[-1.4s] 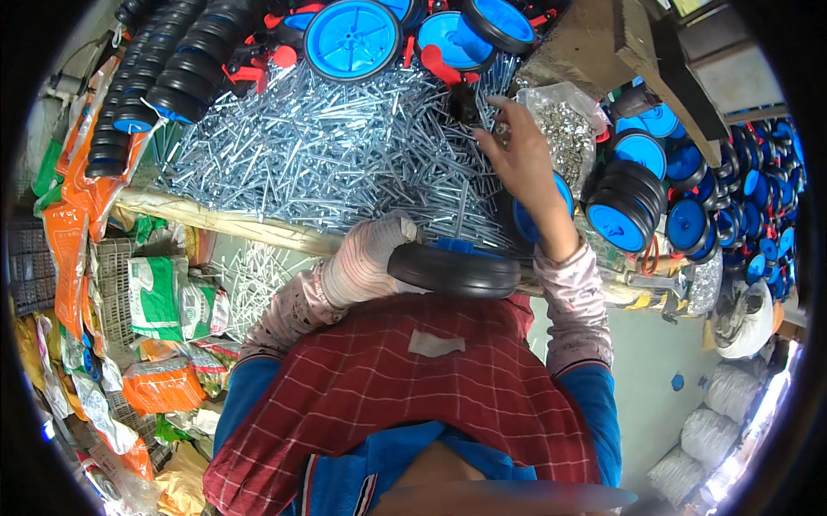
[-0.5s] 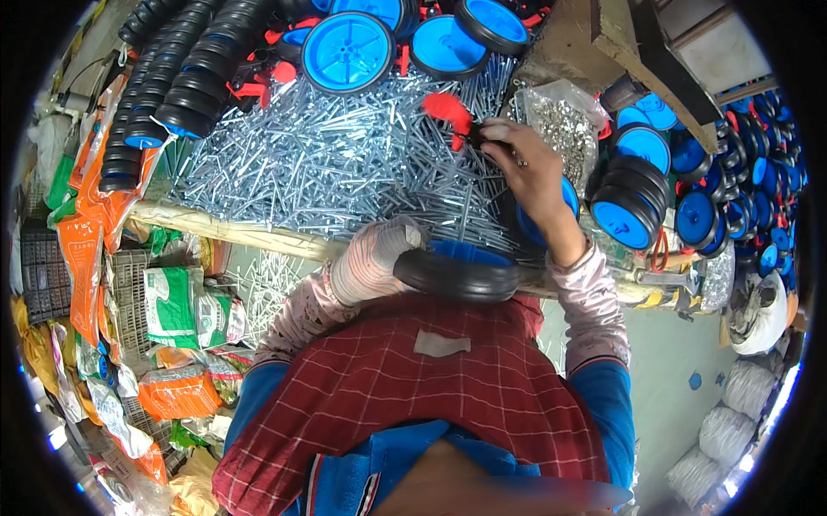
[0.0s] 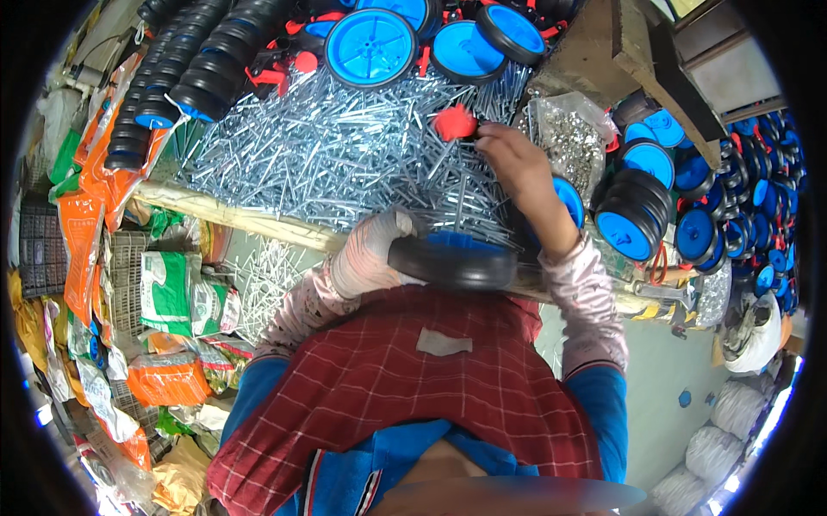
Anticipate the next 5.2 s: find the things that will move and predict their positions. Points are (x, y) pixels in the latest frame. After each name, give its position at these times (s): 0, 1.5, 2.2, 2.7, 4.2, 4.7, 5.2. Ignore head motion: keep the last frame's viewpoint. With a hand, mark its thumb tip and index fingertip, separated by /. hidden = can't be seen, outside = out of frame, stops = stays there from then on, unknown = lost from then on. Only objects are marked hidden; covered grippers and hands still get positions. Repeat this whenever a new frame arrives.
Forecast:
blue wheel with black tire: (452, 261) (455, 225) (475, 293) (472, 308) (483, 295) (491, 272) (547, 170)
steel axle pin: (457, 209) (452, 182) (485, 225) (503, 253) hidden (510, 238) (574, 140)
black caster bracket with red brake lever: (460, 125) (492, 128) (443, 225) (475, 256) (477, 251) (493, 222) (518, 172)
blue wheel with black tire: (553, 210) (553, 210) (553, 210) (553, 210) (505, 219) (519, 196) (566, 147)
left hand: (418, 230)/(416, 250) (443, 258)/(421, 215) (443, 268)/(455, 255) (443, 295)/(450, 271) (445, 285)/(455, 277) (463, 285)/(479, 242) (576, 122)/(564, 100)
right hand: (488, 154)/(482, 145) (510, 134)/(511, 118) (474, 267)/(460, 253) (582, 235)/(596, 232) (548, 175)/(551, 167) (559, 203)/(561, 186) (570, 169)/(557, 166)

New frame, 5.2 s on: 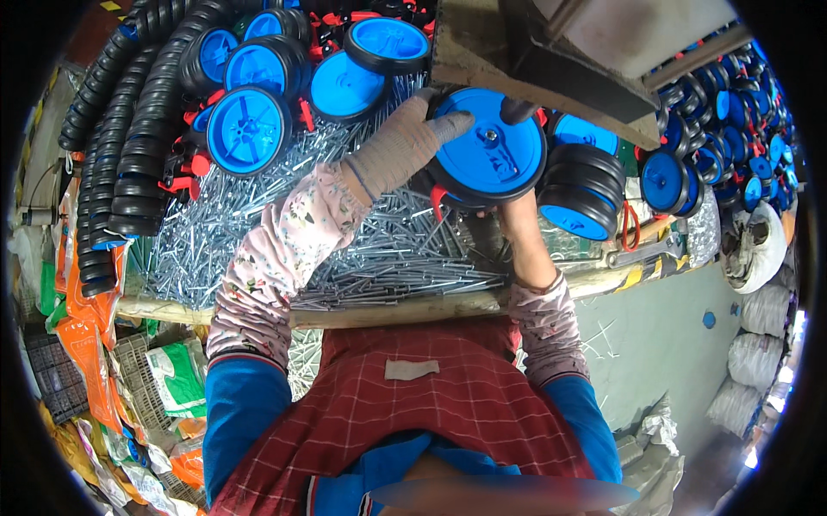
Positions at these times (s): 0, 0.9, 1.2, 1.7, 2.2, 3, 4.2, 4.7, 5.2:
blue wheel with black tire: (247, 130) (252, 124) (252, 143) (310, 221) (289, 257) (342, 306) (444, 352) (461, 336) (454, 325)
steel axle pin: hidden hidden hidden (337, 203) (296, 259) (329, 240) (460, 293) (478, 280) (469, 271)
black caster bracket with red brake lever: hidden hidden hidden hidden hidden (325, 194) (446, 302) (470, 294) (461, 286)
blue wheel with black tire: (575, 221) (575, 221) (575, 221) (575, 221) (575, 221) (575, 221) (575, 221) (490, 243) (473, 238)
left hand: (474, 124)/(462, 98) (280, 162)/(263, 144) (261, 166)/(250, 154) (277, 237)/(280, 207) (271, 269)/(260, 232) (289, 287)/(311, 305) (414, 341)/(422, 326) (440, 343)/(441, 304) (432, 331)/(443, 290)
right hand: (498, 163)/(486, 163) (735, 167)/(732, 149) (393, 167)/(398, 158) (360, 172)/(354, 158) (228, 160)/(219, 140) (366, 185)/(345, 174) (559, 235)/(571, 237) (513, 241)/(530, 230) (501, 240)/(512, 220)

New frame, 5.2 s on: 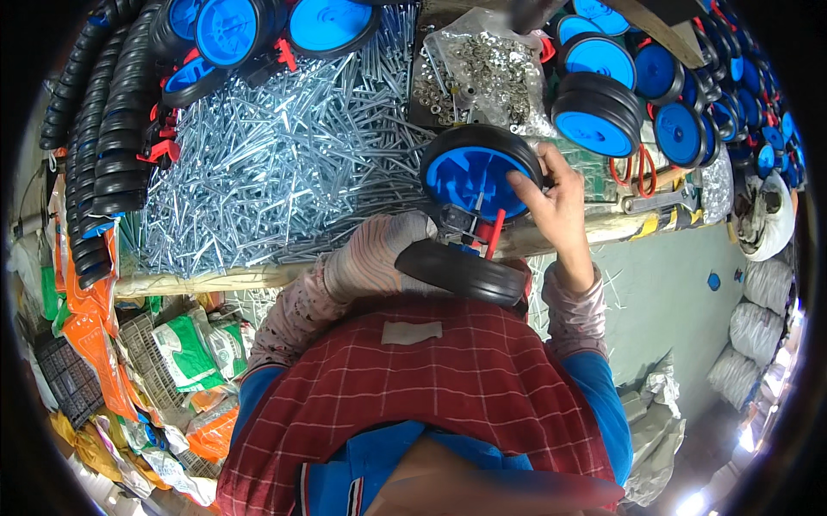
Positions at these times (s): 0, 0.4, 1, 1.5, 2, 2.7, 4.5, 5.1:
blue wheel with black tire: (461, 273) (456, 273) (449, 267) (446, 266) (456, 207) (466, 127) hidden hidden
steel axle pin: (476, 212) (462, 231) (454, 223) (453, 221) (469, 139) (490, 90) hidden hidden
black caster bracket with red brake lever: (468, 228) (459, 226) (445, 223) (445, 220) (459, 199) (478, 170) hidden hidden
blue wheel with black tire: (479, 175) (466, 171) (455, 169) (448, 167) (461, 121) (485, 89) hidden hidden
blue wheel with black tire: outside outside outside outside outside outside (295, 145) (313, 175)
left hand: (437, 280)/(447, 234) (433, 273)/(446, 247) (407, 270)/(424, 246) (416, 277)/(422, 246) (464, 137)/(443, 97) (440, 48)/(453, 44) (250, 163)/(282, 133) (321, 217)/(271, 159)
right hand: (511, 177)/(522, 156) (493, 209)/(504, 156) (490, 99)/(495, 87) (489, 107)/(491, 96) (500, 122)/(503, 97) (496, 116)/(492, 101) (268, 149)/(248, 145) outside

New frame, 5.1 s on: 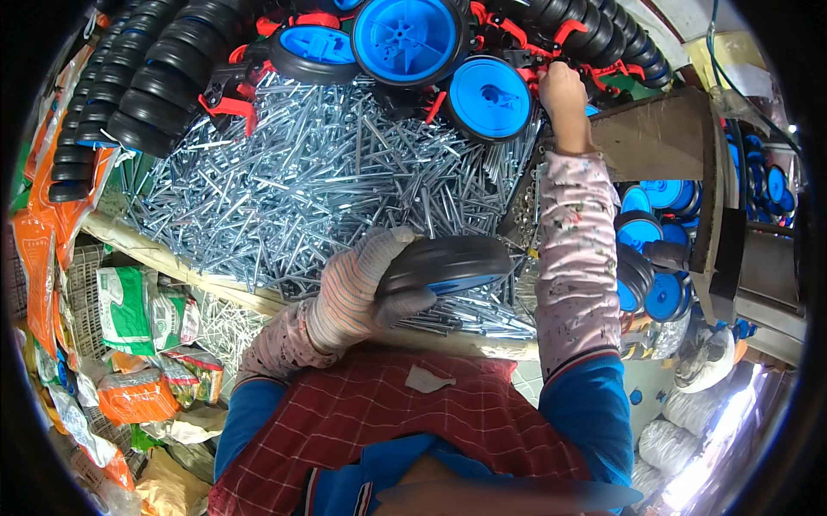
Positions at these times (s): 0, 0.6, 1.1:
blue wheel with black tire: (443, 267) (457, 345) (444, 313)
steel axle pin: hidden (472, 256) (444, 259)
black caster bracket with red brake lever: (543, 71) (482, 208) (452, 251)
left hand: (426, 303)/(408, 230) (397, 270)/(404, 293) (408, 285)/(394, 274)
right hand: (541, 69)/(550, 73) (501, 234)/(516, 197) (483, 264)/(483, 235)

